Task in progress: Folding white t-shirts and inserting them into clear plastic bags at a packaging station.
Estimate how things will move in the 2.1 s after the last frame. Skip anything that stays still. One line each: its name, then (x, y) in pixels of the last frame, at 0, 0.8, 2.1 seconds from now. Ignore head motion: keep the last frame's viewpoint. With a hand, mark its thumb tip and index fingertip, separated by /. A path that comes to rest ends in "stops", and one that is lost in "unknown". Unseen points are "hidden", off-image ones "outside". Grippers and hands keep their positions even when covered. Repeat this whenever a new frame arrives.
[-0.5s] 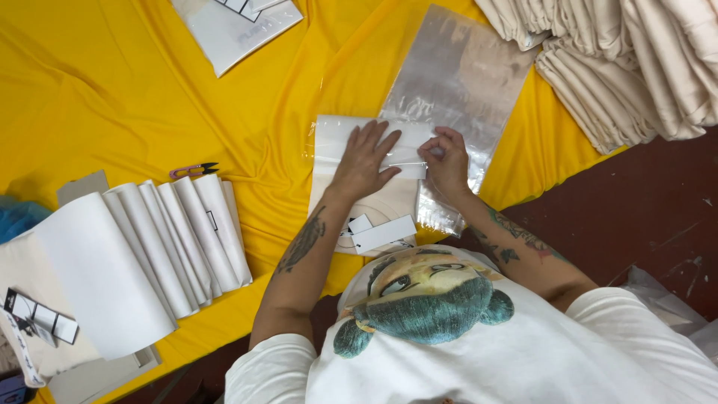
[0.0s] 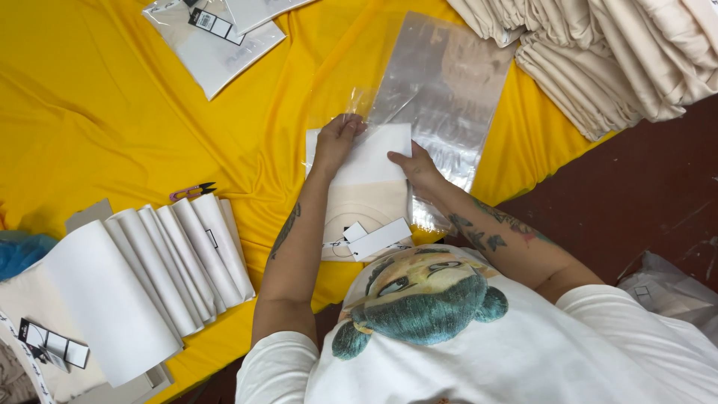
clear plastic bag: (350, 110) (355, 92) (347, 85)
left hand: (353, 120)/(361, 118) (318, 104)/(334, 99) (328, 150)/(337, 134)
right hand: (381, 152)/(392, 141) (383, 99)/(380, 97) (388, 147)/(391, 142)

